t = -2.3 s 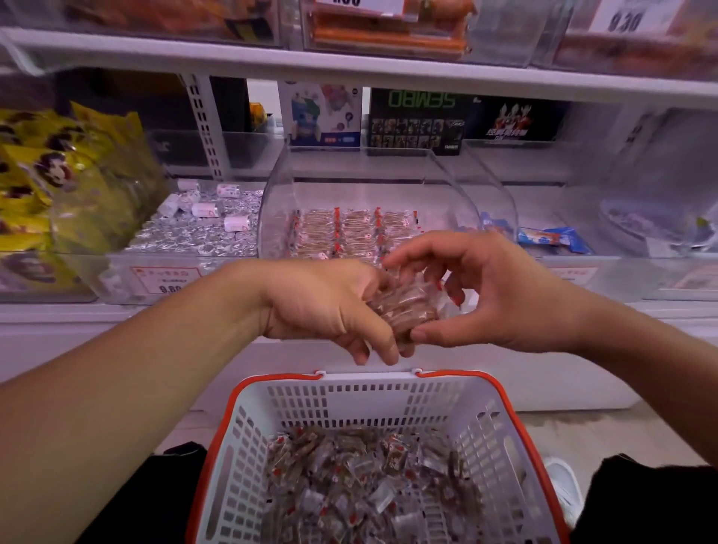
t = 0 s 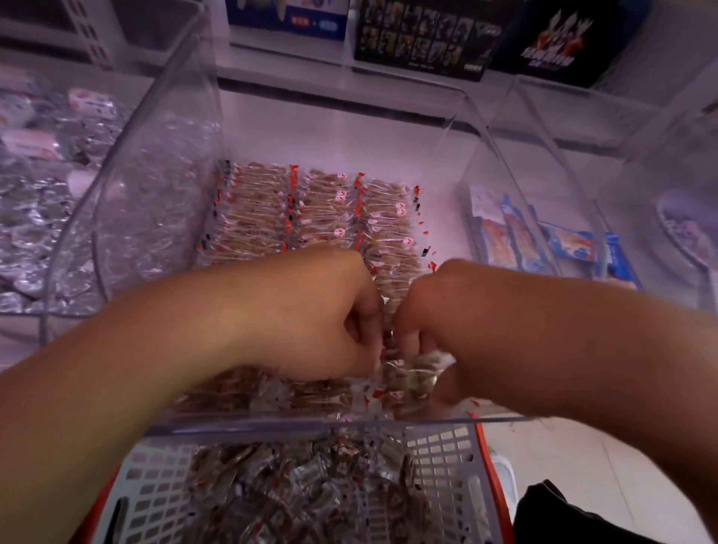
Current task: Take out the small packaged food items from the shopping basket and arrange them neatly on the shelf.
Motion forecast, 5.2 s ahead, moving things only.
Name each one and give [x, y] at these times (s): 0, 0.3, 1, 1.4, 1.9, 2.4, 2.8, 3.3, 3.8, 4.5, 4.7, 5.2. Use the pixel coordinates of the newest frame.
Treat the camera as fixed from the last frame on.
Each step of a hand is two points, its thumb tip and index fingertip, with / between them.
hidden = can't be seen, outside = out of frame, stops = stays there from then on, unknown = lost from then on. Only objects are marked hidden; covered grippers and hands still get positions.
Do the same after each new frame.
bunch of clear-wrapped brown snacks: hidden hidden hidden hidden hidden [274, 514] [286, 515] [293, 539] outside [301, 543] [229, 355] [254, 151]
left hand: [380, 357]/[376, 358] [390, 369]/[380, 357] [368, 364]/[363, 331] [255, 500]/outside outside/[209, 499] [247, 536]/[234, 525] outside [285, 539]/outside outside outside/[296, 472] outside/[163, 289] [118, 318]/[111, 371]

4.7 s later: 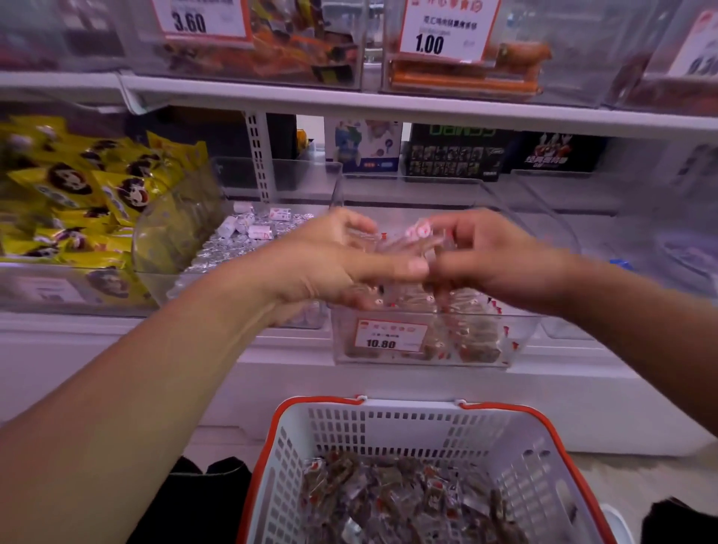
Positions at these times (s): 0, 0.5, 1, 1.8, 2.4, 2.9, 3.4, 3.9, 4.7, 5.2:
bunch of clear-wrapped brown snacks: [408, 245] [365, 225] [374, 235] stops
bunch of clear-wrapped brown snacks: hidden hidden hidden hidden hidden outside outside [402, 535] [443, 336] [426, 318]
left hand: [420, 270]/[378, 238] [329, 283]/[326, 306] [336, 280]/[324, 308] [364, 297]/[328, 328] outside outside outside outside/[359, 522] [486, 380]/[474, 349] [456, 388]/[414, 293]
right hand: [416, 276]/[402, 259] [361, 237]/[369, 220] [377, 238]/[393, 214] [394, 225]/[397, 198] outside outside outside outside/[432, 531] [472, 358]/[451, 306] [436, 363]/[411, 271]

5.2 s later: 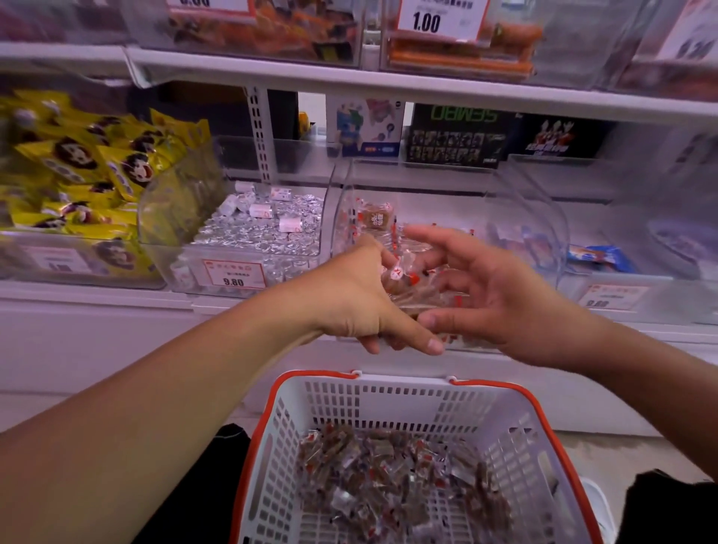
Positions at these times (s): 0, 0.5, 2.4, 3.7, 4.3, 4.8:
bunch of clear-wrapped brown snacks: [415, 286] [377, 211] hidden hidden hidden [372, 226]
bunch of clear-wrapped brown snacks: hidden hidden hidden outside [392, 536] [407, 420]
left hand: [440, 349]/[406, 265] [352, 232]/[324, 256] outside/[324, 494] [344, 537]/[333, 532] [353, 537]/outside [413, 408]/[426, 451]
right hand: [422, 327]/[402, 242] [386, 227]/[385, 205] outside/[477, 508] outside outside/[438, 540] [448, 439]/[443, 417]

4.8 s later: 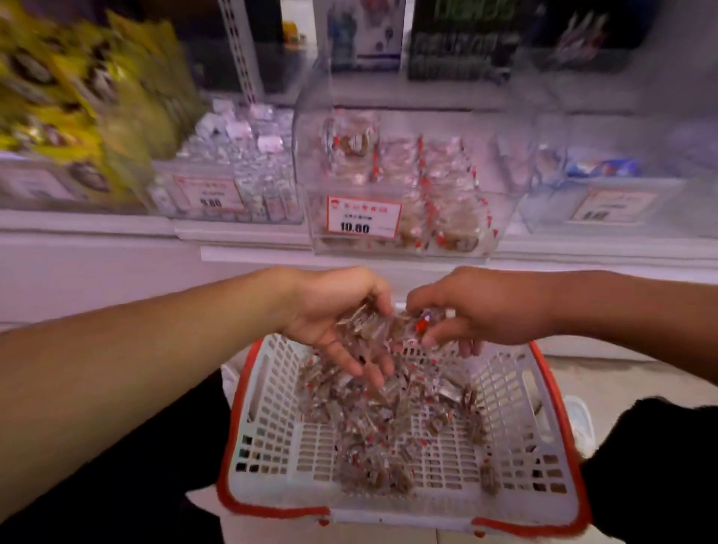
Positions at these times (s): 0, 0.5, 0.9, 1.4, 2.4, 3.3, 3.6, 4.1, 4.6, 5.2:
bunch of clear-wrapped brown snacks: [384, 330] [406, 229] [406, 231] [400, 236] [347, 145] [350, 155] stops
left hand: [386, 316]/[399, 355] [432, 278]/[437, 271] [424, 299]/[428, 260] [395, 295]/[404, 235] [310, 159]/[294, 182] [321, 353]/[304, 352] [338, 389]/[319, 365] [329, 383]/[315, 365] [356, 396]/[345, 407] [374, 387]/[362, 375]
right hand: [419, 343]/[417, 325] [417, 265]/[412, 211] [408, 264]/[392, 191] [397, 268]/[384, 213] [349, 159]/[342, 120] [347, 324]/[361, 339] [437, 424]/[453, 387] [425, 392]/[446, 376] [403, 385]/[402, 390] [386, 405]/[395, 415]

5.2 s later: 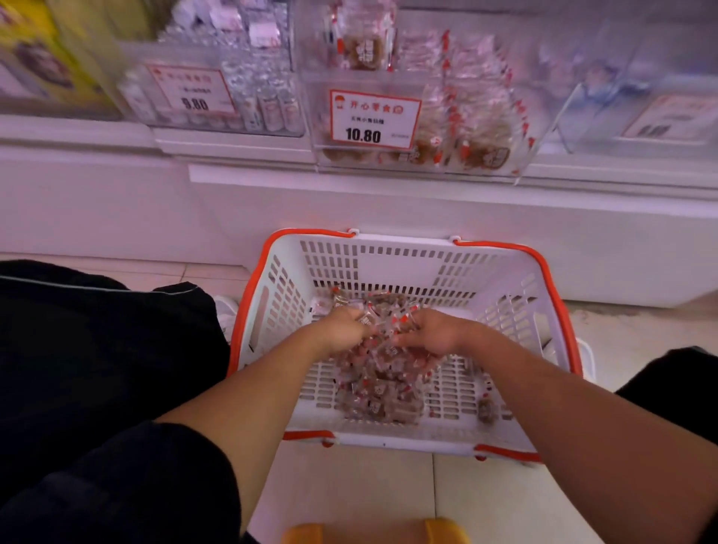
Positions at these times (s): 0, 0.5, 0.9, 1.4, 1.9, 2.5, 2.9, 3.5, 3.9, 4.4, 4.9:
bunch of clear-wrapped brown snacks: [383, 331] [390, 321] [388, 227] [434, 75] [433, 88] [438, 80] [362, 25] [353, 58] [359, 51] stops
left hand: [379, 324]/[367, 313] [387, 342]/[390, 335] [368, 227]/[390, 237] [435, 22]/[463, 103] [468, 72]/[470, 113] [424, 149]/[436, 59] [312, 34]/[284, 67] [310, 42]/[288, 77] [294, 40]/[255, 84] [358, 347]/[349, 329] [388, 376]/[378, 366]
right hand: [391, 341]/[400, 351] [391, 304]/[399, 318] [444, 258]/[441, 249] [461, 115]/[448, 25] [453, 115]/outside [430, 134]/[435, 70] [377, 43]/[391, 23] [352, 77]/[335, 16] outside [399, 385]/[398, 348] [405, 365]/[407, 362]

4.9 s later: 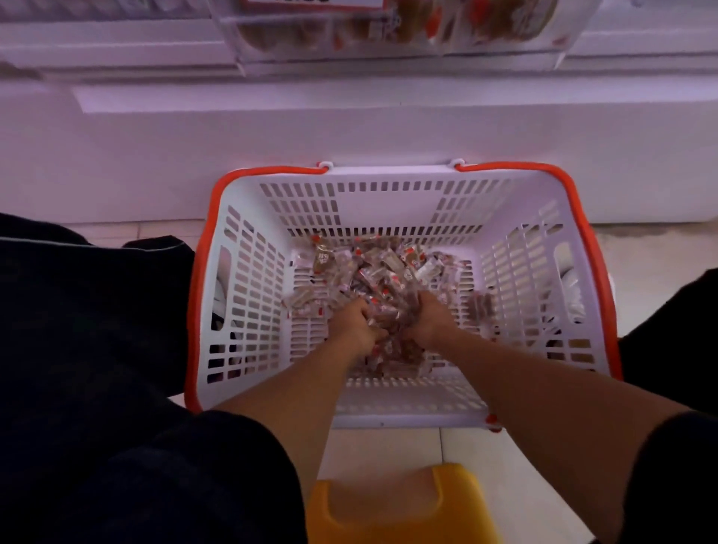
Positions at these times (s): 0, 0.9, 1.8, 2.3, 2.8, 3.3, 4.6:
bunch of clear-wrapped brown snacks: [390, 314] [397, 251] outside outside outside outside outside
left hand: [385, 331]/[373, 322] [359, 219]/[360, 233] unknown
right hand: [403, 318]/[404, 315] [433, 252]/[425, 253] unknown

